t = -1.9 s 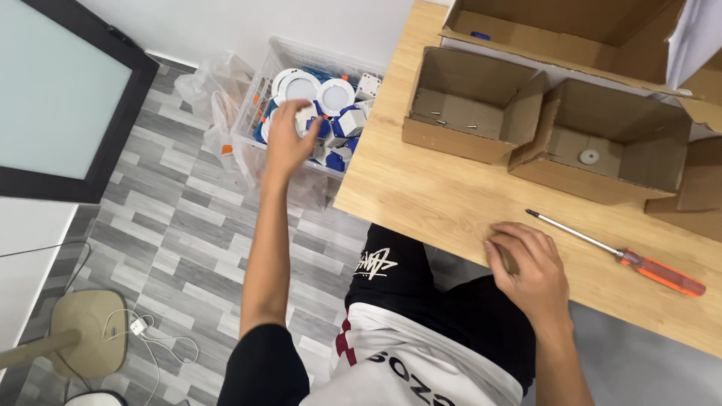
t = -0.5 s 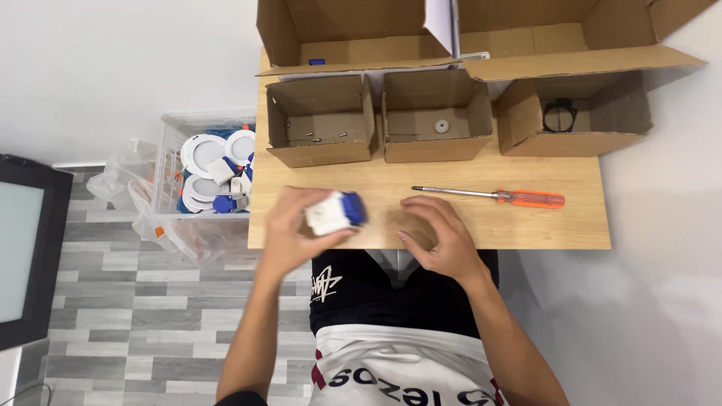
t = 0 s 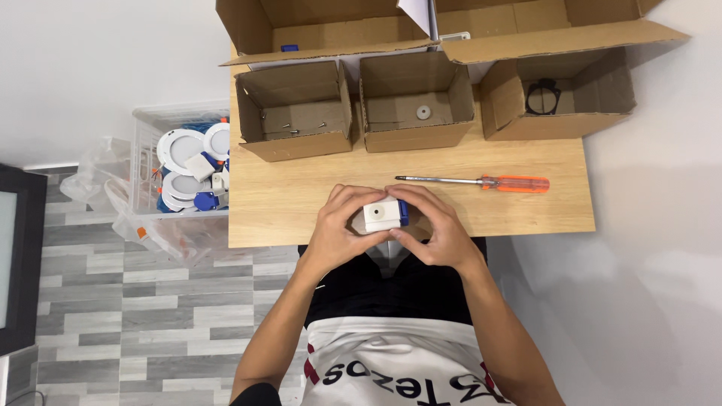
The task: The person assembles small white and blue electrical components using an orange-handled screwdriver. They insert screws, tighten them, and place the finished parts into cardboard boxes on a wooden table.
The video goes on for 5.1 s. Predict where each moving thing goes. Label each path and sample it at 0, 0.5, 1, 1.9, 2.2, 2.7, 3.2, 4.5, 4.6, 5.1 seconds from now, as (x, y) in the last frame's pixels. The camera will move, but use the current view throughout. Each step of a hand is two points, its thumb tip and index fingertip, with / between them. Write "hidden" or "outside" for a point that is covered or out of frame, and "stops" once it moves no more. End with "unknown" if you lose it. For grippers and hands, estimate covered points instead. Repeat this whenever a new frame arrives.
orange-handled screwdriver: (475, 182) (475, 182) (475, 182) (475, 182) (475, 182) (475, 182) (475, 182) (475, 182) (475, 180) (505, 200)
small round white cap: (377, 211) (375, 213) (377, 212) (376, 206) (375, 206) (372, 203) (369, 178) (406, 102) stops
left hand: (394, 232)/(385, 194) (380, 218)/(382, 204) (391, 224)/(373, 194) (385, 217)/(362, 223) (384, 220)/(368, 192) (379, 206)/(382, 190) (391, 190)/(367, 172) (405, 209)/(403, 182) (409, 242)/(405, 193) (407, 228)/(399, 197)
right hand: (390, 231)/(389, 191) (389, 228)/(386, 194) (389, 227)/(386, 194) (389, 226)/(388, 192) (389, 227)/(388, 194) (388, 227)/(388, 194) (389, 228)/(389, 195) (495, 195)/(513, 163) (494, 199)/(506, 170) (551, 210)/(553, 205)

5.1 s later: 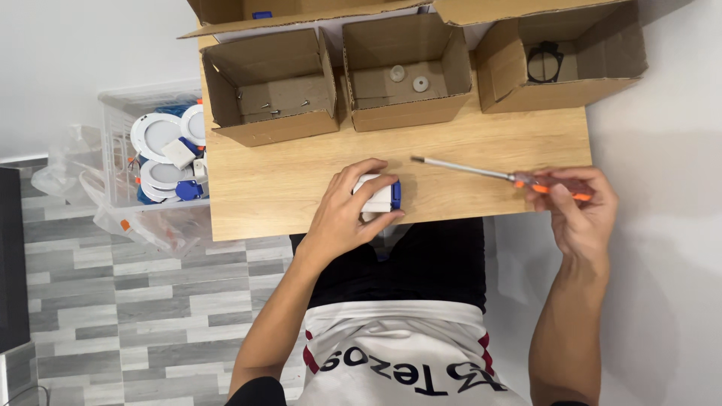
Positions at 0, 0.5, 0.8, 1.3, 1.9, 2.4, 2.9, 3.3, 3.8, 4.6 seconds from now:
orange-handled screwdriver: (504, 176) (490, 200) (490, 201) (490, 206) (487, 210) (486, 202) (486, 205) stops
right hand: (553, 185)/(556, 180) (541, 196)/(542, 195) (540, 196)/(542, 196) (542, 197)/(539, 205) (529, 204)/(522, 209) (522, 218)/(533, 209) (527, 211)/(529, 199) (525, 211)/(518, 188) (523, 220)/(532, 208) (522, 228)/(529, 201)

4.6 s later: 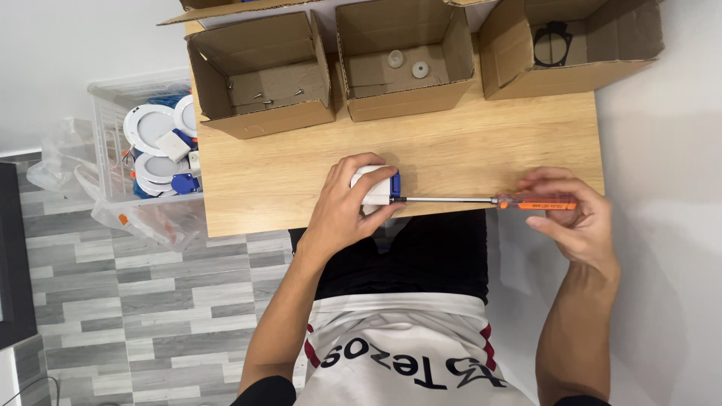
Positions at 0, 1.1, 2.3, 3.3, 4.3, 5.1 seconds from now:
orange-handled screwdriver: (490, 201) (493, 200) (496, 205) (495, 203) (378, 85) (399, 99)
small metal screw: hidden hidden (396, 199) (397, 193) (262, 69) (270, 65)
left hand: (403, 202)/(393, 169) (403, 202)/(393, 169) (402, 202)/(394, 168) (397, 199)/(392, 172) (400, 203)/(384, 164) (402, 206)/(391, 190)
right hand: (528, 220)/(535, 193) (534, 210)/(545, 204) (545, 216)/(548, 208) (544, 216)/(547, 205) (427, 98)/(432, 82) (457, 122)/(460, 116)

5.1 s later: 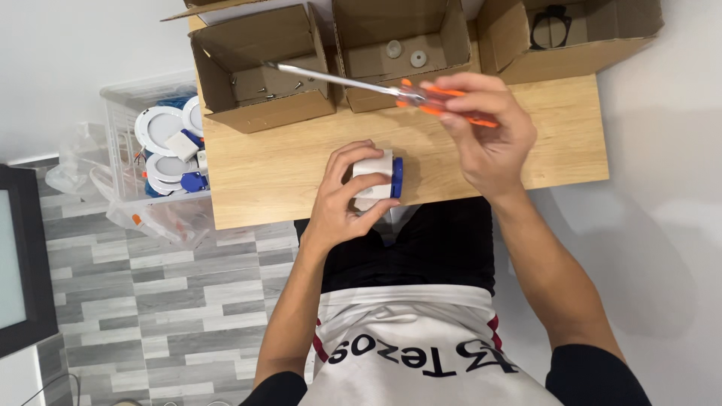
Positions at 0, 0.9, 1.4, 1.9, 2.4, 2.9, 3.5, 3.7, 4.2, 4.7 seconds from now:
orange-handled screwdriver: (389, 91) (500, 186) (491, 185) (487, 189) stops
small metal screw: (266, 64) (300, 63) stops
left hand: (399, 198)/(388, 182) (397, 192)/(390, 164) stops
right hand: (446, 111)/(449, 106) (567, 178)/(562, 177) (554, 178)/(548, 180) (532, 177)/(537, 197) (522, 202)/(532, 190) (530, 178)/(524, 179) (533, 176)/(518, 184) (527, 189)/(527, 180) (512, 206)/(522, 170) (530, 201)/(539, 184)

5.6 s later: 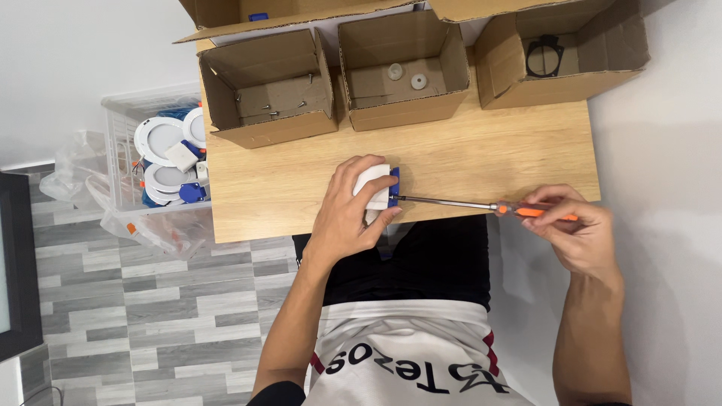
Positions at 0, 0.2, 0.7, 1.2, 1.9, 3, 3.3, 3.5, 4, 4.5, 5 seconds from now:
orange-handled screwdriver: (489, 206) (487, 206) (486, 204) (484, 207) (486, 213) (495, 210) (497, 205) (494, 204) (504, 201) (509, 196) (503, 197)
small metal screw: hidden hidden hidden hidden (395, 197) (398, 199) (400, 192) (397, 191) (320, 112) (305, 89) (305, 89)
left hand: (399, 205)/(394, 180) (398, 205)/(393, 180) (398, 205)/(393, 180) (398, 205)/(393, 180) (398, 205)/(393, 180) (399, 205)/(393, 180) (399, 202)/(395, 181) (403, 198)/(400, 187) (321, 112)/(317, 113) (385, 195)/(380, 160) (399, 204)/(394, 165)
right hand: (527, 225)/(535, 224) (533, 215)/(530, 192) (526, 220)/(533, 208) (528, 210)/(521, 202) (529, 223)/(521, 209) (531, 230)/(541, 228) (533, 226)/(544, 224) (531, 225)/(542, 224) (541, 224)/(554, 222) (563, 207)/(562, 199) (566, 202)/(558, 200)

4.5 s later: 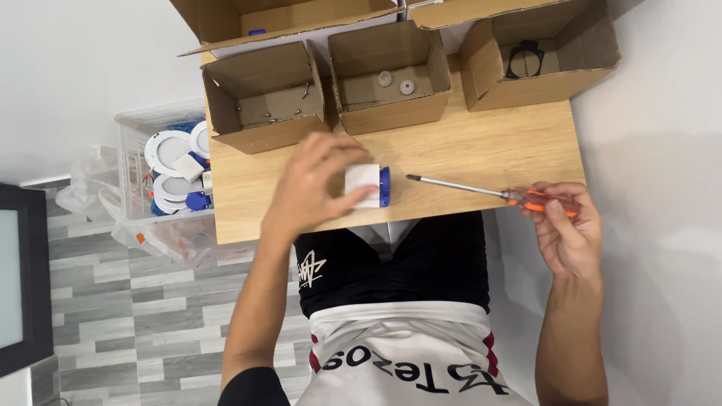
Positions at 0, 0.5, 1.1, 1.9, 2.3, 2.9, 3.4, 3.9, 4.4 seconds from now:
white and blue socket: (367, 186) (371, 180) (373, 188) (374, 194) (372, 199) stops
orange-handled screwdriver: (499, 194) (492, 195) (487, 204) (481, 205) (482, 199) stops
left hand: (375, 192)/(370, 160) (391, 203)/(385, 166) (389, 203)/(386, 191) (385, 207)/(390, 198) stops
right hand: (550, 203)/(549, 195) (551, 197)/(544, 195) (543, 201)/(537, 202) (526, 197)/(521, 212) (517, 215)/(524, 199) (522, 207)/(525, 189) (531, 192)/(517, 193) (520, 203)/(517, 179) (508, 213)/(523, 185)

